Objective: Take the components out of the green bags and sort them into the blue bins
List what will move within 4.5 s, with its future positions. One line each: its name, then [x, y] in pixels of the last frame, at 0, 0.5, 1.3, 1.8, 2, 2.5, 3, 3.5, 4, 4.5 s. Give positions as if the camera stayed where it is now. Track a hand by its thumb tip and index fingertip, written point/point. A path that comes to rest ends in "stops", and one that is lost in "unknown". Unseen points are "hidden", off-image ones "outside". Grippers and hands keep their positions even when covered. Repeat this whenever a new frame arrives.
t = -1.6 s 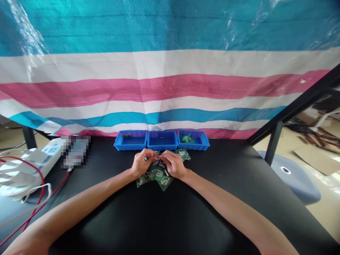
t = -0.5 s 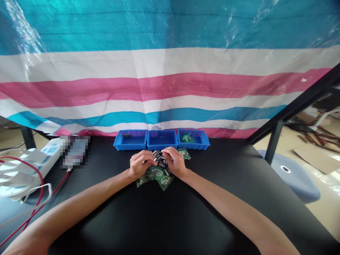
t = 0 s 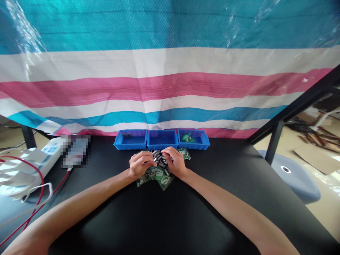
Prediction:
small dark cylindrical component: [155, 161] [157, 160] [156, 163] [156, 167] [156, 167] [153, 154] [157, 154] stops
left hand: [156, 163]/[153, 161] [155, 159]/[155, 159] [155, 162]/[154, 163] [154, 167]/[153, 168] [154, 166]/[153, 168] [151, 154]/[153, 155] [157, 155]/[157, 153] stops

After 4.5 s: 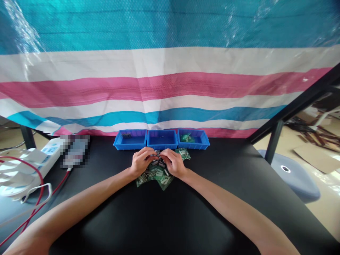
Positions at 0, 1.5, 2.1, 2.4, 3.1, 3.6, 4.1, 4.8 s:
small dark cylindrical component: [158, 154] [152, 150] [151, 150] [151, 155] [155, 159] [158, 153] stops
left hand: [158, 157]/[157, 155] [153, 152]/[153, 150] [151, 152]/[152, 150] [155, 157]/[151, 156] [155, 160]/[153, 160] [156, 155]/[154, 155] [156, 155]/[154, 155] [158, 155]/[158, 152]
right hand: [163, 156]/[158, 157] [166, 147]/[164, 151] [165, 158]/[167, 157] [165, 158]/[167, 159] [161, 155]/[161, 153] [162, 154]/[162, 152] stops

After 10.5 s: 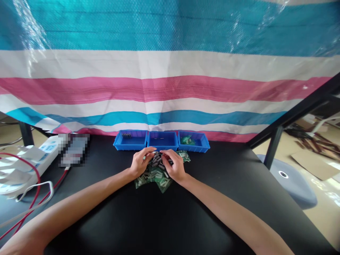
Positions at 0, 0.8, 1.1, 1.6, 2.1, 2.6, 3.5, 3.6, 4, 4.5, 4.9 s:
green plastic component bag: [184, 156] [184, 156] [184, 156] [184, 156] [184, 156] [184, 156] [179, 155] [178, 156] [171, 157] stops
small dark cylindrical component: [156, 151] [159, 154] [157, 148] [133, 133] [130, 134] hidden hidden hidden hidden hidden hidden
left hand: [152, 153]/[155, 150] [156, 156]/[159, 153] [155, 149]/[156, 145] [134, 133]/[134, 132] [131, 135]/[131, 134] [140, 134]/[138, 134] [151, 186]/[154, 157] [152, 187]/[154, 158] [156, 185]/[157, 158] [151, 157]/[152, 145] [151, 148]/[151, 139]
right hand: [164, 157]/[159, 152] [162, 156]/[158, 156] [164, 154]/[161, 158] [164, 155]/[160, 158] [164, 155]/[159, 159] [164, 155]/[159, 159] [176, 163]/[176, 157] [175, 168]/[178, 157] [166, 178]/[168, 161] [176, 154]/[176, 143] [178, 149]/[178, 144]

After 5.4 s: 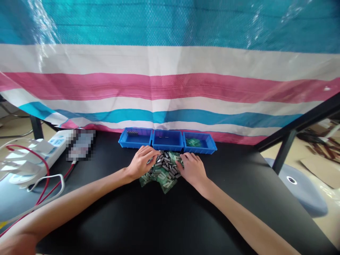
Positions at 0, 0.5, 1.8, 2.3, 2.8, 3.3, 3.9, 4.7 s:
green plastic component bag: [176, 157] [176, 156] [165, 148] stops
left hand: [157, 156]/[160, 155] [161, 156]/[164, 155] [164, 151]/[161, 151] stops
right hand: [178, 160]/[179, 158] [178, 156]/[178, 154] [171, 150]/[171, 153] [181, 147]/[176, 151] [175, 148]/[170, 149] [173, 151]/[171, 150] [170, 153]/[170, 154] [170, 153]/[170, 154]

